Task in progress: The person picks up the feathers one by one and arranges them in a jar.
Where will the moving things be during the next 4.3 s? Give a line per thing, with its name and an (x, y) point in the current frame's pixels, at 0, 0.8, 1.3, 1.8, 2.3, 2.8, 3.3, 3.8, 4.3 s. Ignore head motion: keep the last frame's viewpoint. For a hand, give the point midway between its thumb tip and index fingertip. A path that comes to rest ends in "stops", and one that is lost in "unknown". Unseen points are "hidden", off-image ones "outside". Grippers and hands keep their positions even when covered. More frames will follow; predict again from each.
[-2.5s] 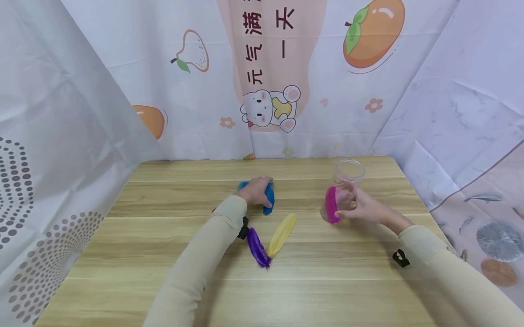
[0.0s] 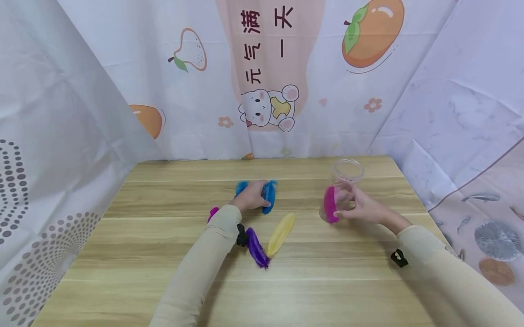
blue feather: (269, 196) (271, 194) (272, 193) (273, 192) (276, 192) (277, 191) (279, 190) stops
left hand: (268, 195) (270, 192) (270, 193) (272, 192) (274, 189) (276, 190) (278, 191) stops

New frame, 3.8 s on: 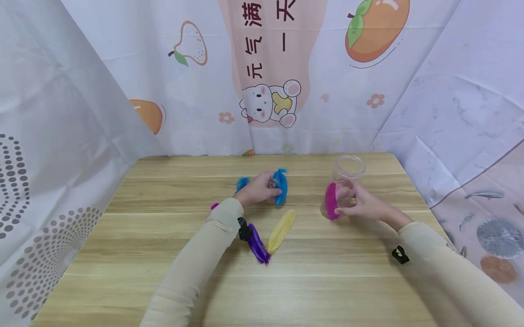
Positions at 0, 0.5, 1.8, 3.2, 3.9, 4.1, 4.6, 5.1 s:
blue feather: (282, 186) (283, 186) (300, 182) (320, 182) (329, 180) (332, 180) (339, 175) (346, 167)
left hand: (280, 187) (281, 190) (297, 187) (319, 185) (329, 184) (332, 184) (338, 180) (345, 173)

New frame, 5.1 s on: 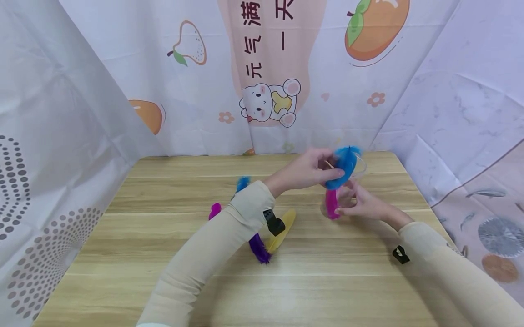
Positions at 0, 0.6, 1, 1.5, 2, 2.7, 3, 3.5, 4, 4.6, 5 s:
blue feather: (346, 166) (347, 164) (348, 161) (351, 152) (352, 150) (353, 147) (353, 147) (356, 145) (359, 150) (360, 154) (355, 156)
left hand: (344, 172) (347, 170) (349, 166) (353, 156) (353, 154) (353, 149) (354, 149) (358, 149) (356, 149) (356, 150) (351, 152)

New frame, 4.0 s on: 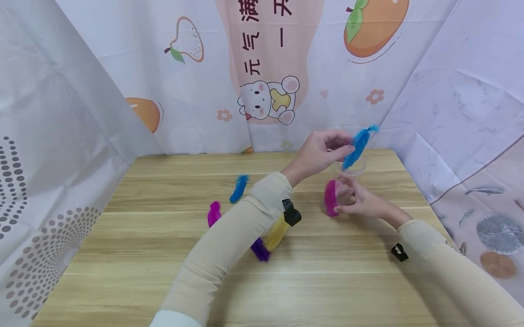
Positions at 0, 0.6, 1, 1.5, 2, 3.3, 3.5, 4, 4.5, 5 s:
blue feather: (359, 147) (359, 152) (354, 154) (339, 198) stops
left hand: (355, 146) (356, 147) (351, 150) (345, 151) (336, 155) (311, 187) (310, 196) (301, 213) (288, 218) (283, 228)

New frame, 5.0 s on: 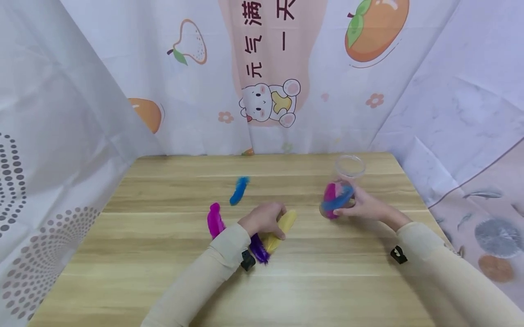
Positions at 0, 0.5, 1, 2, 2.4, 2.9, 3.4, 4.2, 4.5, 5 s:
yellow feather: (281, 230) (281, 230) (282, 229) (282, 229) (284, 229) (285, 225) (282, 221) (283, 216) (285, 214) (288, 212)
left hand: (283, 230) (284, 229) (285, 228) (284, 229) (285, 229) (284, 226) (282, 221) (285, 215) (286, 215) (289, 213)

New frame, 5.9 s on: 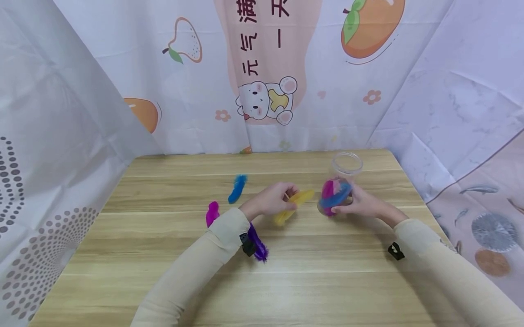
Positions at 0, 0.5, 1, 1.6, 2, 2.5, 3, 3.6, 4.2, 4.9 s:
yellow feather: (293, 204) (297, 200) (300, 198) (305, 196) (309, 195) (314, 189) (318, 182) (320, 178) (327, 178) (335, 176)
left hand: (297, 204) (300, 199) (303, 197) (309, 194) (313, 192) (319, 185) (324, 176) (326, 172) (332, 170) (341, 170)

